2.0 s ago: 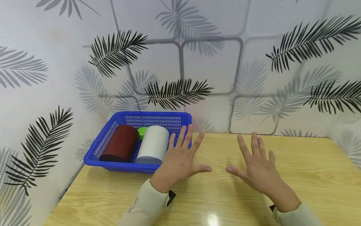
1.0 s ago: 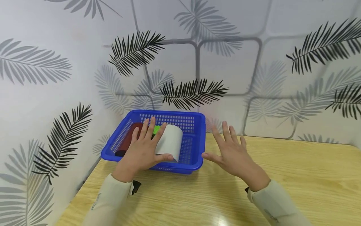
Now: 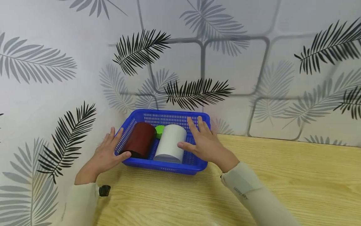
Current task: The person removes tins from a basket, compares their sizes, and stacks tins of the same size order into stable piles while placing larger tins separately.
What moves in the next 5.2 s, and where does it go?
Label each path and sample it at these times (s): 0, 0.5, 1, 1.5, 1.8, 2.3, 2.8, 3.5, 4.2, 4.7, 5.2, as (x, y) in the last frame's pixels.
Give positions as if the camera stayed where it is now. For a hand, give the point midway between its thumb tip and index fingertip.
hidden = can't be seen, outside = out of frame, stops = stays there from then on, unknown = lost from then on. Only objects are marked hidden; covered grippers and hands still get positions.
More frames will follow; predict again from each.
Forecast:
large white tin: (171, 144) (171, 144) (171, 144) (167, 144) (165, 144) (160, 142) (162, 124) (193, 126) (217, 132) (261, 142) (292, 149)
right hand: (185, 128) (169, 113) (174, 118) (176, 129) (173, 130) (169, 129) (174, 110) (197, 113) (220, 121) (260, 127) (288, 133)

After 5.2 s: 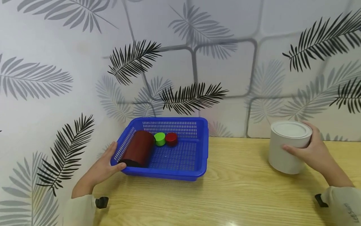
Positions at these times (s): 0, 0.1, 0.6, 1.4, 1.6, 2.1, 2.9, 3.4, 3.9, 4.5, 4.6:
large white tin: (289, 147) (291, 147) (300, 145) (303, 143) stops
large dark red tin: (138, 149) (138, 149) (138, 149) (138, 149) (138, 149) (138, 149) (138, 149) (138, 149) (138, 149) (150, 149) (152, 149)
right hand: (286, 131) (288, 131) (297, 131) (312, 125) (313, 120) (253, 118) (171, 109) (156, 119) (143, 137) (159, 129) (161, 132)

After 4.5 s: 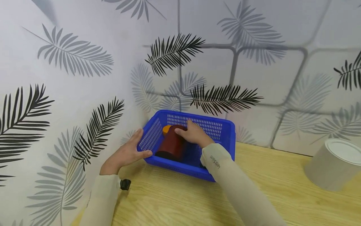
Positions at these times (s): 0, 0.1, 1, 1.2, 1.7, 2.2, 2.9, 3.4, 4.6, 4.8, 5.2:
large dark red tin: (171, 143) (173, 143) (197, 148) (199, 149) (198, 149) (199, 138) (218, 137) (236, 142) (337, 191) (341, 194) (350, 199)
right hand: (182, 125) (184, 128) (196, 131) (197, 132) (197, 133) (196, 122) (217, 125) (234, 134) (323, 178) (327, 182) (338, 192)

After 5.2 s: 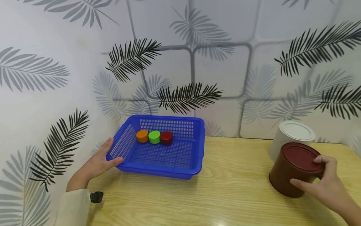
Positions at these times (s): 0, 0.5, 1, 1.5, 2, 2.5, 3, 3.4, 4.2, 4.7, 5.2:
large dark red tin: (295, 169) (302, 171) (305, 171) stops
right hand: (294, 166) (301, 167) (306, 167) (307, 148) (281, 141) (237, 136) (212, 128) (190, 120) (161, 113) (165, 121) (168, 135)

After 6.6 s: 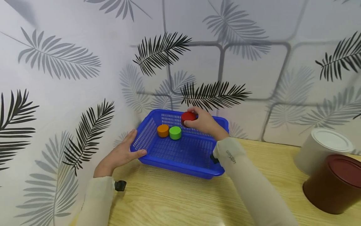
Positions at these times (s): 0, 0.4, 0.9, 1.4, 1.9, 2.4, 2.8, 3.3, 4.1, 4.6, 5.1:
small red tin: (188, 119) (198, 118) (221, 138) (230, 143) (252, 152) (259, 156) stops
right hand: (187, 116) (196, 116) (217, 134) (224, 139) (244, 147) (251, 150) (253, 152) (253, 152) (253, 150) (243, 133) (201, 111)

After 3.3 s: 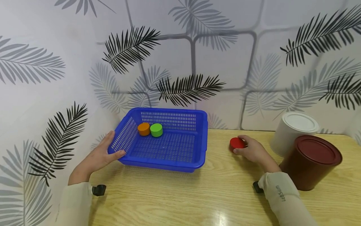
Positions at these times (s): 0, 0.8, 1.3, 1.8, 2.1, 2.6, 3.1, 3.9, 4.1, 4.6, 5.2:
small green tin: (156, 130) (156, 130) (156, 130) (156, 130) (156, 130) (156, 130) (160, 132) (167, 111) (178, 107) (220, 120) (239, 132)
right hand: (232, 141) (233, 139) (220, 124) (177, 106) (167, 107) (164, 122) (162, 132) (166, 109) (177, 106) (215, 117) (233, 128)

